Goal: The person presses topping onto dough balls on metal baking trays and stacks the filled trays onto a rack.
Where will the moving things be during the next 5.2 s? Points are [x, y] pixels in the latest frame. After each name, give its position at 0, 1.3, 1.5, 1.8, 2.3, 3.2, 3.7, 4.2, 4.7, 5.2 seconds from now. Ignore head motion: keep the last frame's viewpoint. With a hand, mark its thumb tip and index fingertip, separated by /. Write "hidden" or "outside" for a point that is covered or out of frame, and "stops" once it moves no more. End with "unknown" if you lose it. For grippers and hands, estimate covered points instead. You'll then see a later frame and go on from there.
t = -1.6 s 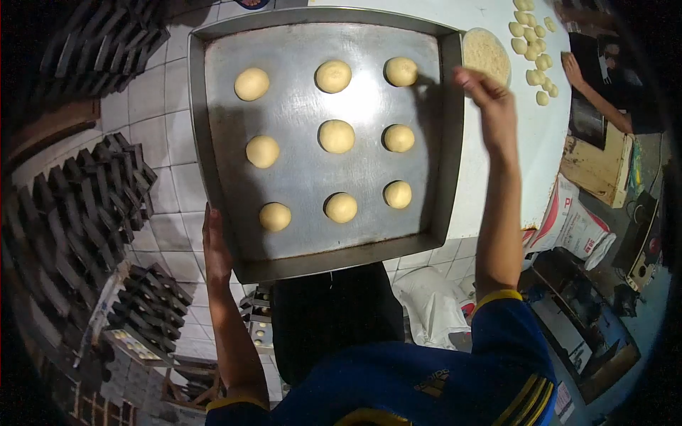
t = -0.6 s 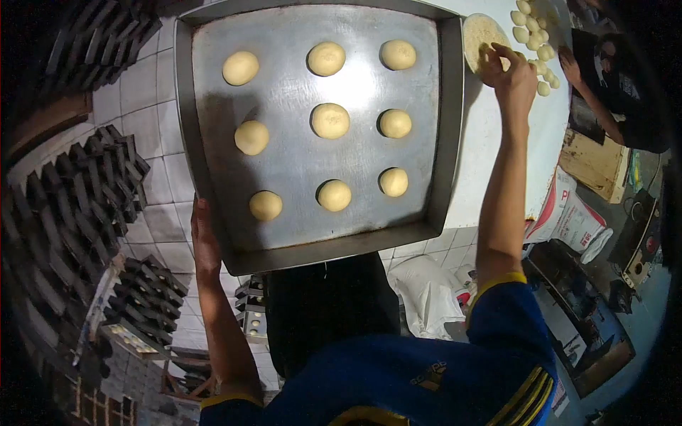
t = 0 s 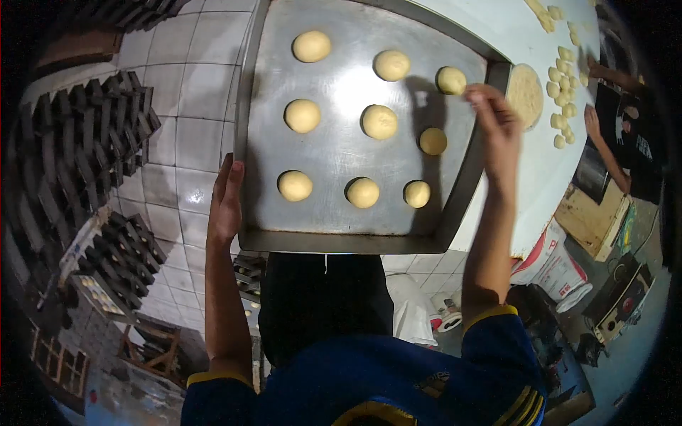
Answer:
left hand: [231, 164]/[228, 156] [237, 162]/[229, 158] [237, 162]/[228, 158] [239, 161]/[234, 154] [238, 159]/[240, 154] [235, 153]/[229, 149] [234, 153]/[242, 154] [235, 154]/[241, 152] [236, 155]/[228, 150] [238, 157]/[227, 151]
right hand: [476, 94]/[468, 88] [520, 99]/[527, 100] [532, 96]/[535, 95] [441, 57]/[435, 50] [303, 63]/[303, 41] [528, 87]/[534, 83] [542, 108]/[535, 99] [296, 194]/[287, 186] [314, 227]/[298, 185] [525, 102]/[530, 98]

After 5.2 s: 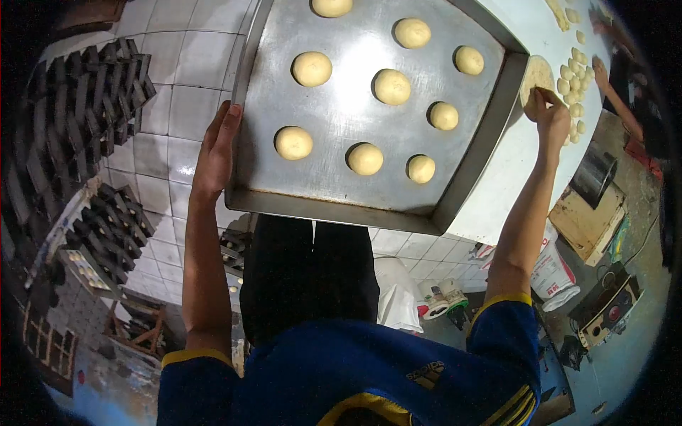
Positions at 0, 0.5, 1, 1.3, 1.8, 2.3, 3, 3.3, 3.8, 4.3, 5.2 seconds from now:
metal baking tray with nine dough balls: [384, 92] [380, 91] [384, 91] [381, 91] [381, 91] [379, 90] [374, 92] [374, 92] [372, 92] [389, 94] [378, 149]
left hand: [235, 111]/[223, 109] [227, 112]/[228, 104] [226, 111]/[239, 105] [220, 116]/[225, 109] [221, 115]/[229, 107] [224, 112]/[226, 109] [227, 119]/[235, 104] [219, 118]/[234, 107] [223, 114]/[227, 108] [219, 117]/[221, 109] [208, 265]/[190, 203]
right hand: [538, 91]/[542, 88] [545, 95]/[548, 96] [403, 172]/[404, 160] [377, 175]/[373, 161] [375, 212]/[371, 161] [557, 97]/[563, 92] [543, 90]/[547, 88] [517, 138]/[513, 134] [433, 179]/[438, 170] [431, 202]/[469, 174] [483, 288]/[494, 246]

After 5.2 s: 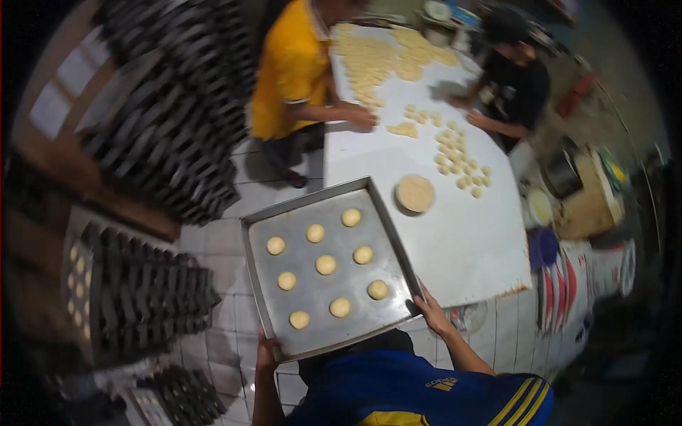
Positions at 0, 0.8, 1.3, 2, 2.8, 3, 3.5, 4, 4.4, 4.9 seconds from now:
metal baking tray with nine dough balls: [326, 266] [76, 300] [74, 297] stops
left hand: [276, 338]/[267, 316] [94, 388]/[79, 376] [80, 346]/[77, 352] [90, 359]/[92, 354] [120, 357]/[123, 354] [123, 359]/[125, 357] [126, 351]/[128, 346] [130, 360]/[136, 357] [172, 423]/[178, 421] [165, 413]/[166, 409]
right hand: [415, 298]/[417, 281] [79, 231]/[89, 218] [60, 229]/[63, 229] [84, 253]/[92, 246] [113, 253]/[119, 253] [117, 241]/[122, 247] [134, 260]/[141, 262] [128, 254]/[136, 253] [226, 303]/[234, 307] [230, 367]/[239, 365]

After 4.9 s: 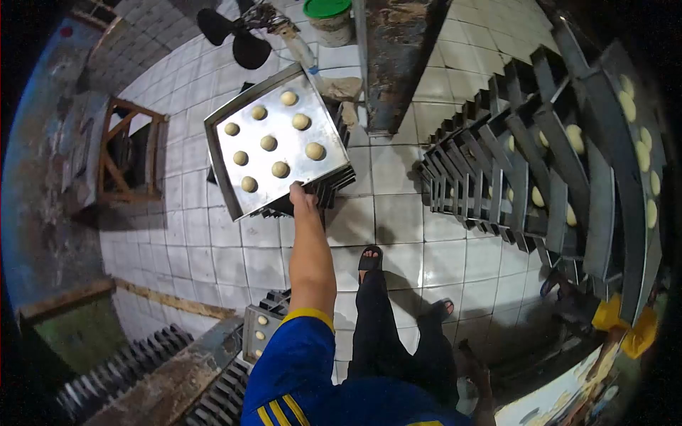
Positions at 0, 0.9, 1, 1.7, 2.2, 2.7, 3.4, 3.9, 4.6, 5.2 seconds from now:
stained metal baking tray with nine dough balls: [272, 143] [404, 373] [451, 374] [525, 386] [519, 379] [519, 382] [521, 385] [527, 390] stops
left hand: [298, 178]/[305, 176] outside outside/[404, 422] [532, 383]/[533, 379] [544, 377]/[541, 371] stops
right hand: [477, 365]/[475, 367] outside/[469, 423] outside outside [535, 424]/[535, 423] [547, 409]/[547, 407] [543, 418]/[545, 418] [547, 415]/[547, 414] [550, 398]/[556, 394] [545, 415]/[543, 415]

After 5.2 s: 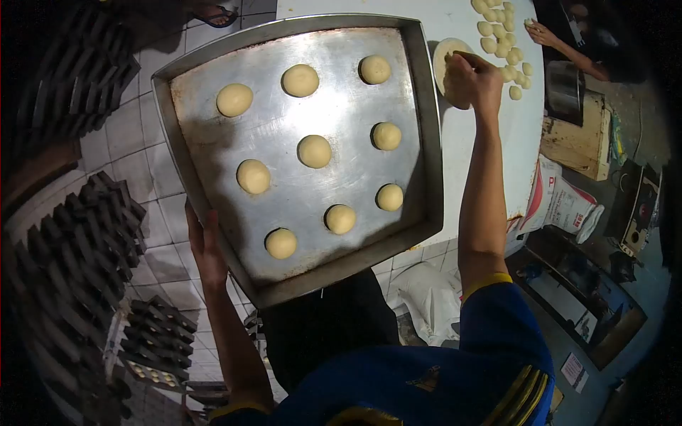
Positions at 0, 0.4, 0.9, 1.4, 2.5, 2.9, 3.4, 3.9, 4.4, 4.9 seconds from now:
stained metal baking tray with nine dough balls: [312, 152] [305, 156] [303, 157] [313, 149] [291, 159] [294, 159] [304, 158] [307, 156] stops
right hand: [454, 58]/[460, 56] [274, 91]/[275, 83] [234, 134]/[225, 109] [448, 67]/[454, 67] [249, 183]/[239, 175] [265, 204]/[243, 175] [460, 81]/[466, 78] [373, 132]/[370, 125] [319, 175]/[310, 152] [460, 72]/[464, 69]

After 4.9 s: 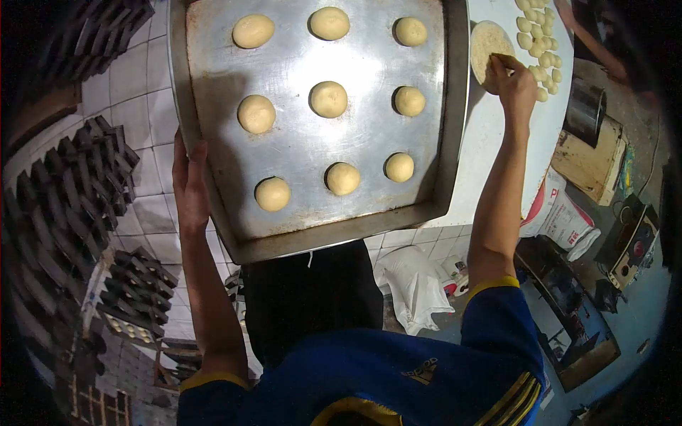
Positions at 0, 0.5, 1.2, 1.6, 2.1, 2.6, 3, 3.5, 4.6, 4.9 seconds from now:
stained metal baking tray with nine dough balls: [326, 104] [326, 104] [324, 104] [323, 104] [328, 107] [313, 128] [310, 137] [315, 136] [327, 117] [327, 117]
left hand: [198, 140]/[188, 124] [194, 141]/[188, 126] [195, 144]/[187, 126] [197, 146]/[195, 127] [186, 152]/[194, 125] [196, 174]/[194, 142] [206, 175]/[197, 144] [211, 174]/[193, 145] [207, 166]/[192, 146] [208, 168]/[188, 147]
right hand: [497, 56]/[500, 55] [504, 71]/[500, 69] [418, 125]/[422, 102] [494, 62]/[499, 60] [502, 77]/[495, 72] [280, 211]/[273, 206] [287, 233]/[260, 215] [501, 48]/[509, 39] [366, 192]/[362, 186] [355, 196]/[347, 188]

